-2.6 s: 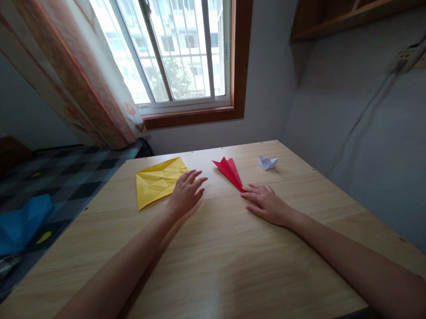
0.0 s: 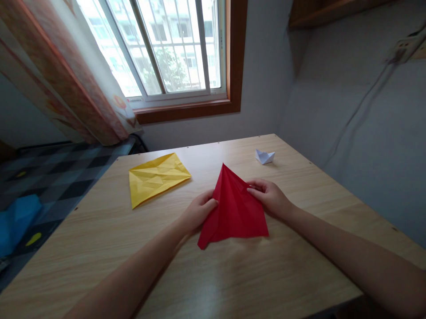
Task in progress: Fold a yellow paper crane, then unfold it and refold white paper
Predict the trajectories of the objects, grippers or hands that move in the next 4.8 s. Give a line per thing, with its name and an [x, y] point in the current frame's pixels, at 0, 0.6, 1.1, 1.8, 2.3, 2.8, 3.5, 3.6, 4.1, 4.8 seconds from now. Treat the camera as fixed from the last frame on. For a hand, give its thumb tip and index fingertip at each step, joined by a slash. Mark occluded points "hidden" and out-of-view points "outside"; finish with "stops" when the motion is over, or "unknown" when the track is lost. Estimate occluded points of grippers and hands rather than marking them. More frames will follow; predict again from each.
red origami paper: [232, 208] [234, 205] [237, 207] [231, 207] [227, 206] [229, 198] [226, 210] [226, 212] [225, 217] [224, 220]
left hand: [221, 203]/[229, 194] [220, 200]/[218, 200] [233, 214]/[230, 189] [210, 196]/[217, 187] [195, 194]/[202, 188] [205, 189]/[206, 187] [204, 183]/[203, 186] [199, 180]/[198, 183] [198, 182]/[197, 185] [200, 183]/[200, 185]
right hand: [245, 190]/[241, 186] [247, 187]/[244, 184] [245, 190]/[242, 187] [245, 191]/[241, 187] [247, 193]/[240, 190] [246, 192]/[240, 188] [245, 195]/[239, 194] [245, 195]/[238, 194] [246, 192]/[241, 185] [238, 215]/[242, 210]

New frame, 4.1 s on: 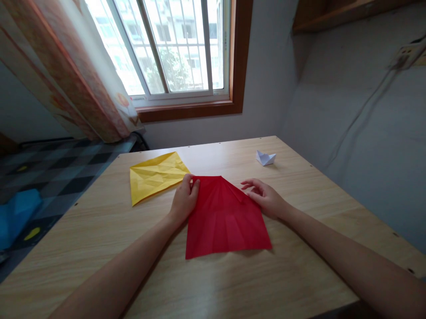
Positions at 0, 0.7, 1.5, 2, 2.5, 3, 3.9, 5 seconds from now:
red origami paper: [225, 217] [224, 220] [226, 217] [226, 215] [227, 213] [226, 216] [230, 221] [233, 229]
left hand: [199, 181]/[197, 184] [200, 182]/[200, 184] [200, 182]/[200, 184] [200, 182]/[199, 184] [197, 181]/[196, 184] [200, 187]/[194, 175] [226, 208]/[224, 192] [235, 220]/[228, 195]
right hand: [246, 192]/[242, 185] [238, 215]/[242, 210] [250, 193]/[251, 195] [250, 186]/[248, 184] [252, 186]/[248, 183] [252, 190]/[248, 184] [250, 196]/[239, 190] [230, 216]/[227, 194]

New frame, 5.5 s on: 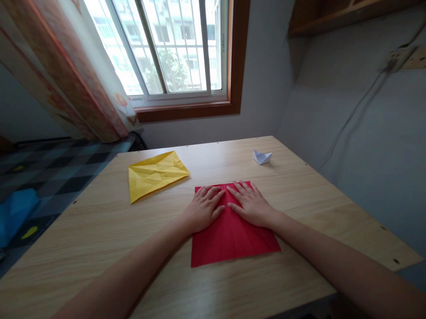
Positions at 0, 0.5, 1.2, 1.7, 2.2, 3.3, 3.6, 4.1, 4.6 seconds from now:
red origami paper: [231, 225] [231, 225] [227, 235] [227, 234] [227, 234] [225, 225] [223, 222] [219, 221] [223, 221]
left hand: [224, 207]/[225, 192] [225, 209]/[227, 192] [222, 206]/[225, 202] [220, 207]/[224, 198] [220, 208]/[226, 196] [209, 196]/[209, 184] [207, 195]/[204, 183] [206, 191]/[206, 189] [208, 186]/[203, 178]

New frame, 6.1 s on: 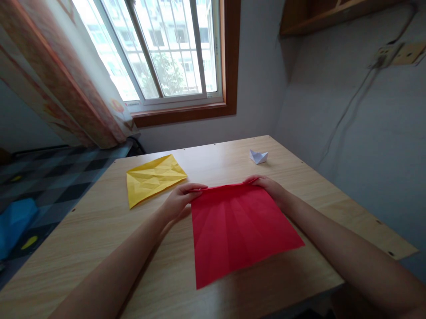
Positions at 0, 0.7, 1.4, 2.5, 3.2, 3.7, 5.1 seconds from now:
red origami paper: [238, 229] [242, 223] [233, 246] [235, 249] [237, 225] [236, 213] hidden
left hand: [203, 192]/[206, 189] [205, 197]/[207, 199] [217, 198]/[218, 200] [219, 205]/[205, 211] [205, 190]/[200, 199] [205, 186]/[204, 177] unknown
right hand: [249, 185]/[246, 182] [250, 182]/[250, 182] [244, 197]/[240, 202] [246, 195]/[248, 193] [253, 187]/[253, 185] [251, 181]/[251, 178] [253, 170]/[250, 177]

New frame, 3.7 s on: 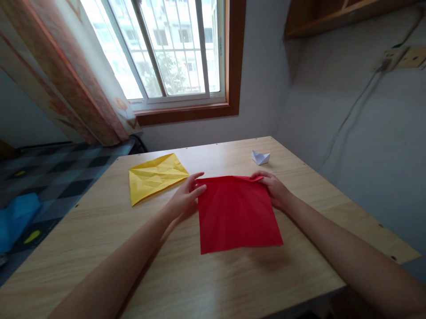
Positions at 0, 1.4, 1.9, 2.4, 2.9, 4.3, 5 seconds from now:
red origami paper: [237, 213] hidden [166, 172] stops
white paper boat: [260, 159] [260, 159] [260, 159] [260, 159] [243, 163] [221, 183] [221, 181]
right hand: [253, 181]/[253, 178] [255, 170]/[252, 178] [268, 170]/[269, 159] [265, 157]/[273, 149] [253, 157]/[252, 161] [228, 183]/[224, 182] [228, 181]/[227, 183]

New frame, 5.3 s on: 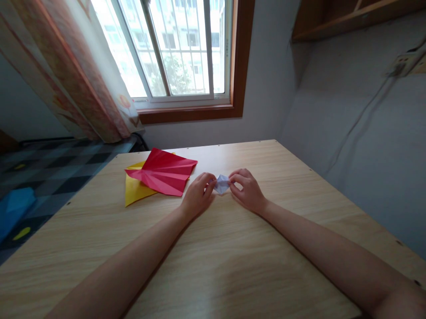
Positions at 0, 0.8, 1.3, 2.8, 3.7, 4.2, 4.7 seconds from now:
white paper boat: [222, 184] [231, 178] [230, 177] [222, 176] [218, 185] [228, 174] [227, 176]
left hand: [215, 181]/[217, 184] [213, 179]/[214, 180] [213, 178]/[213, 179] [215, 180]/[214, 183] [213, 179]/[214, 181] [227, 201]/[229, 202] [225, 195]/[224, 193]

